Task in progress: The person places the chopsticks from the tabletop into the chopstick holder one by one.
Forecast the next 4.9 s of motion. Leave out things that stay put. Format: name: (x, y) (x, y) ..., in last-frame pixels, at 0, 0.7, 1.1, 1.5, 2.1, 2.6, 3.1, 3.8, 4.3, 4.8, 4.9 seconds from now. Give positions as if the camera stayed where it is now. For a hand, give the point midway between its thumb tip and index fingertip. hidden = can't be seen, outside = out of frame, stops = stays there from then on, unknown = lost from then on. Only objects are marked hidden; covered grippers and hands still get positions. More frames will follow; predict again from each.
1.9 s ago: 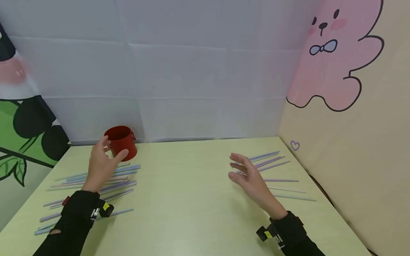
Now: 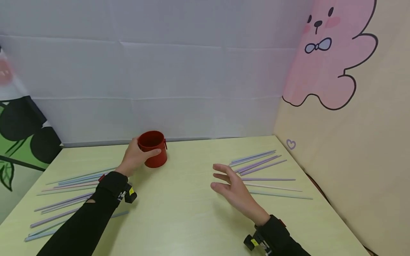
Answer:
red chopstick holder: (153, 149) (180, 166) (191, 177) (198, 184) stops
pale green chopstick: (279, 195) (279, 195) (279, 195) (279, 195) (279, 195) (279, 195) (279, 195) (272, 196) (267, 187) (240, 139) (234, 135)
left hand: (147, 143) (175, 161) (186, 171) (193, 179) stops
right hand: (207, 174) (199, 173) (198, 178) (196, 183) (196, 185) (227, 177) (261, 191) (263, 194) (261, 186) (236, 141) (230, 136)

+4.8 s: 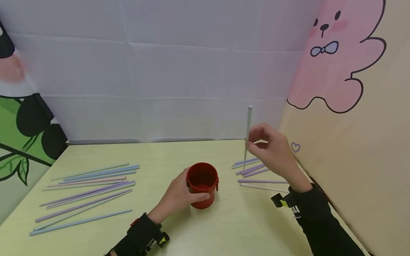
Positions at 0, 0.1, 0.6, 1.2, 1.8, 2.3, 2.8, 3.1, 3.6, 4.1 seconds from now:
pale green chopstick: (247, 139) (241, 134) (210, 149) (205, 159) stops
pale pink chopstick: (272, 189) (272, 189) (272, 189) (272, 189) (272, 189) (272, 189) (272, 189) (272, 189) (272, 189) (305, 192)
right hand: (242, 141) (236, 136) (206, 147) (200, 158) (212, 155) (240, 157) (255, 165) (259, 171) (260, 185) (262, 189)

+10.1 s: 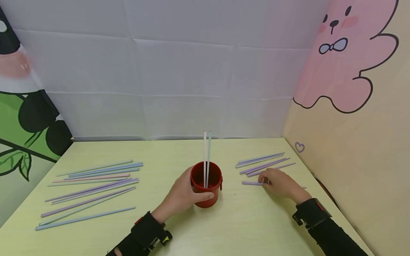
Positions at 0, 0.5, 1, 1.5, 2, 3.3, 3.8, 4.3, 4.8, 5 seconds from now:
purple chopstick: (270, 185) (263, 173) (243, 151) (235, 138) (223, 146) (208, 159) stops
purple chopstick: (258, 174) (258, 174) (258, 174) (258, 174) (258, 174) (258, 174) (258, 174) (258, 174) (268, 170) (270, 174)
right hand: (255, 183) (253, 173) (235, 151) (232, 136) (220, 142) (231, 154) (250, 163) (254, 170) (257, 174) (256, 176)

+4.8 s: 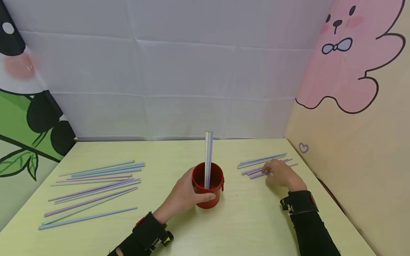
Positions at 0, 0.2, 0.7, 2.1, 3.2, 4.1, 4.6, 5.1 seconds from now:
purple chopstick: (272, 171) (274, 175) (275, 179) (233, 143) (214, 162) stops
right hand: (260, 175) (258, 177) (256, 178) (233, 133) (216, 146) (245, 157) (258, 171) (260, 174)

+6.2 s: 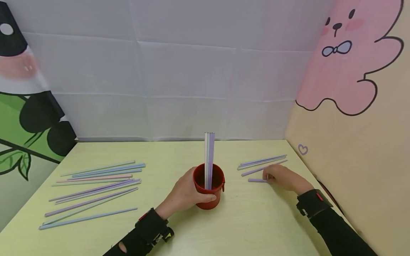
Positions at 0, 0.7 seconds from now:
purple chopstick: (273, 181) (250, 151)
right hand: (260, 179) (242, 139)

